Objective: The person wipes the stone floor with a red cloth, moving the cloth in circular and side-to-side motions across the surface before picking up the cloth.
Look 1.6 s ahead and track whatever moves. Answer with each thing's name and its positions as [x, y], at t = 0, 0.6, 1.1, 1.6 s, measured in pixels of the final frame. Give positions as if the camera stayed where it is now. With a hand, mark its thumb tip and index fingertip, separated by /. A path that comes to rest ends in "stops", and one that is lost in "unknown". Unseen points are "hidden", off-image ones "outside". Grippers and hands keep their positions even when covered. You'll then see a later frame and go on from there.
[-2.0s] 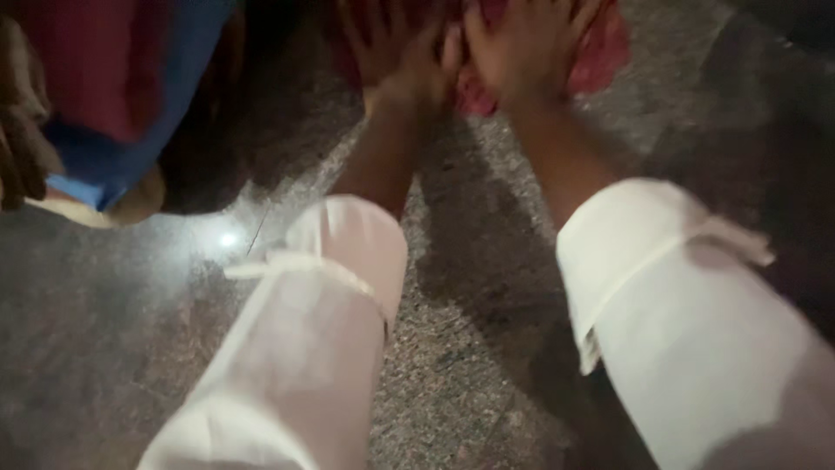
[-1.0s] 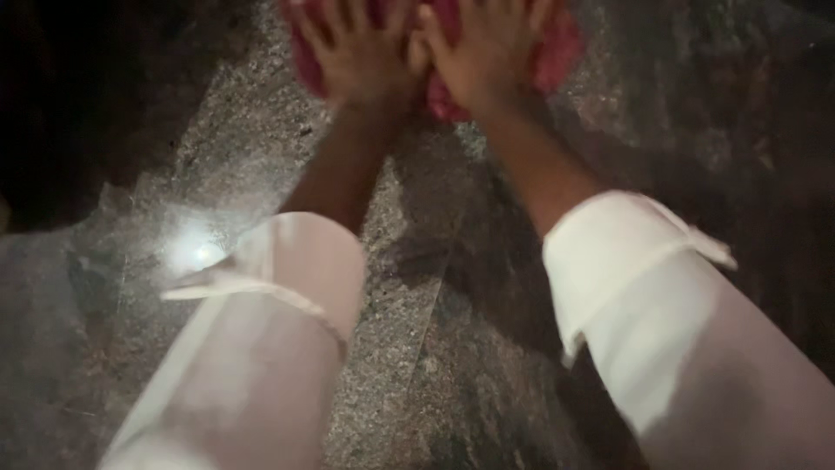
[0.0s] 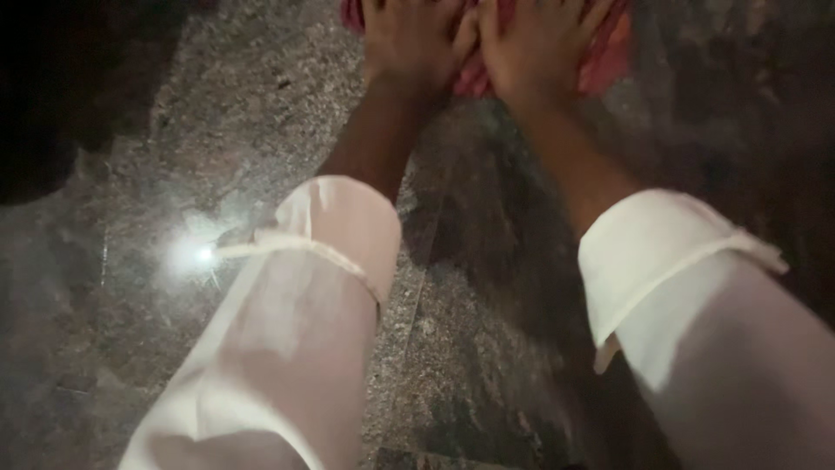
red cloth with orange spots: [483, 29] [427, 104] [402, 201] [404, 253]
left hand: [476, 20]/[459, 0] [403, 139]/[410, 84] [392, 242]/[381, 195] [393, 296]/[382, 251]

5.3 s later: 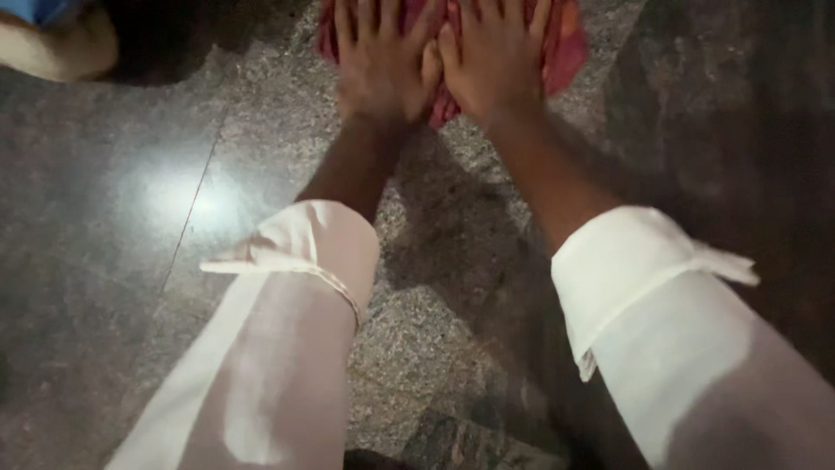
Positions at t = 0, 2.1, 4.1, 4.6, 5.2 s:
red cloth with orange spots: [451, 37] [305, 101] hidden hidden [642, 63]
left hand: [436, 42]/outside [295, 112]/[274, 58] unknown

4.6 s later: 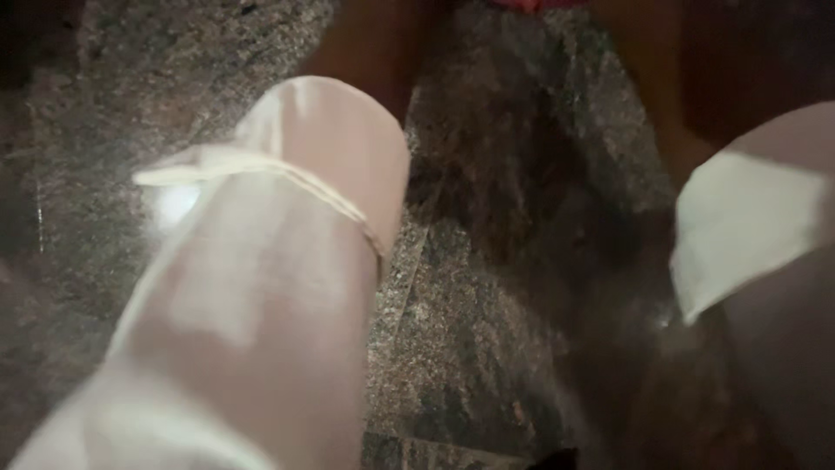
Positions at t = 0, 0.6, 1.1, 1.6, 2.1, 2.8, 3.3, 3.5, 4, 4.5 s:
red cloth with orange spots: hidden outside [505, 109] [393, 210] [222, 302] [82, 429] [58, 313] [123, 223] [459, 119] [696, 163]

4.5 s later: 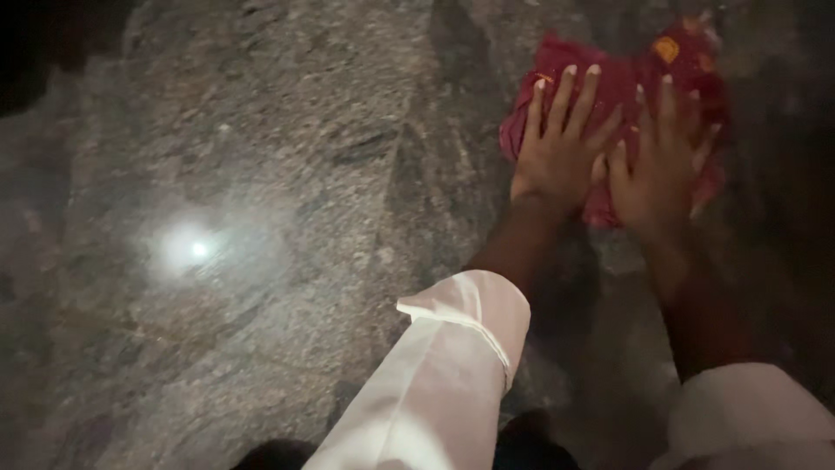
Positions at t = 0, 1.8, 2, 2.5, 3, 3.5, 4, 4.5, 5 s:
red cloth with orange spots: [616, 124] [787, 104] [832, 125] [779, 179] [663, 214] [518, 235] [394, 223] [358, 212] [476, 219]
right hand: [616, 148]/[644, 95] [808, 97]/[823, 94] [814, 137]/outside [746, 196]/[806, 162] [630, 239]/[691, 195] [493, 250]/[533, 198] [389, 226]/[400, 170] [351, 240]/[340, 187] [473, 252]/[480, 201]

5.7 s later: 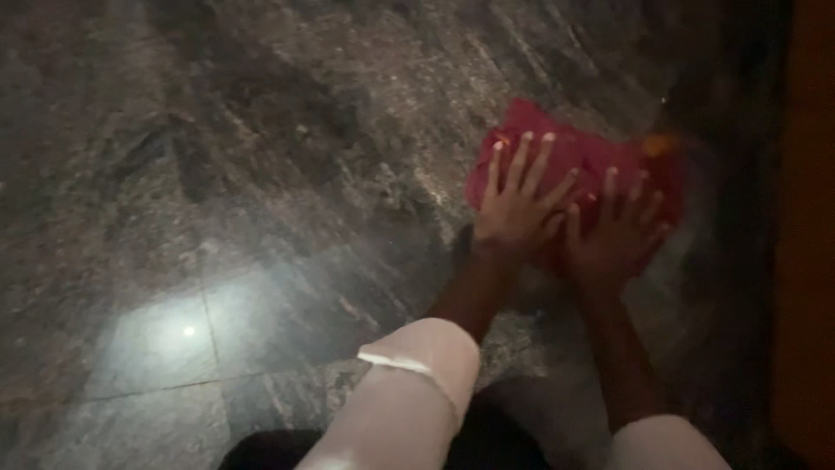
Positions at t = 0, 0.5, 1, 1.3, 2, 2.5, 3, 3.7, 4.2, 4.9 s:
red cloth with orange spots: [577, 189] [645, 126] [657, 59] [636, 54] [487, 102] [371, 154] [241, 207] [241, 242] [116, 336] [9, 350]
left hand: [567, 216]/[576, 164] [637, 151]/[649, 112] [639, 74]/[655, 38] [616, 71]/[633, 28] [469, 130]/[473, 81] [351, 185]/[346, 142] [221, 245]/[200, 202] [245, 288]/[206, 232] [96, 382]/[25, 355] [4, 383]/outside
right hand: [565, 206]/[611, 165] [635, 146]/[699, 115] [639, 76]/[694, 35] [617, 78]/[653, 41] [479, 123]/[506, 85] [364, 174]/[381, 131] [236, 232]/[236, 182] [262, 287]/[260, 210] [166, 376]/[114, 275] [49, 378]/outside

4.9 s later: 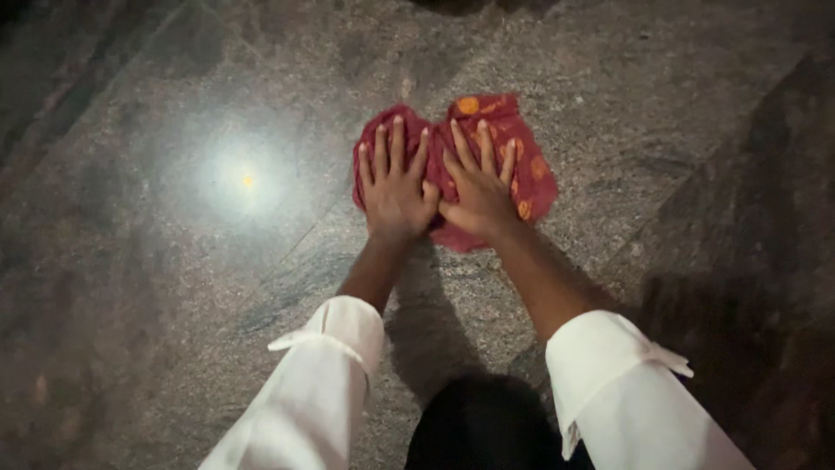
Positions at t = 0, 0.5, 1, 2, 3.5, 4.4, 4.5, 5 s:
red cloth with orange spots: [454, 170] [545, 166] [658, 216] [513, 77] [497, 88] [598, 125] [587, 114] [479, 159]
left hand: [432, 184]/[426, 128] [492, 189]/[516, 150] [351, 225]/[332, 183] [308, 84]/[305, 40] [307, 88]/[304, 45] stops
right hand: [433, 202]/[443, 147] [513, 192]/[552, 146] [654, 213]/[715, 205] [465, 82]/[487, 24] [457, 101]/[467, 47] [576, 112]/[604, 75] [557, 92]/[594, 55] [445, 199]/[431, 154]

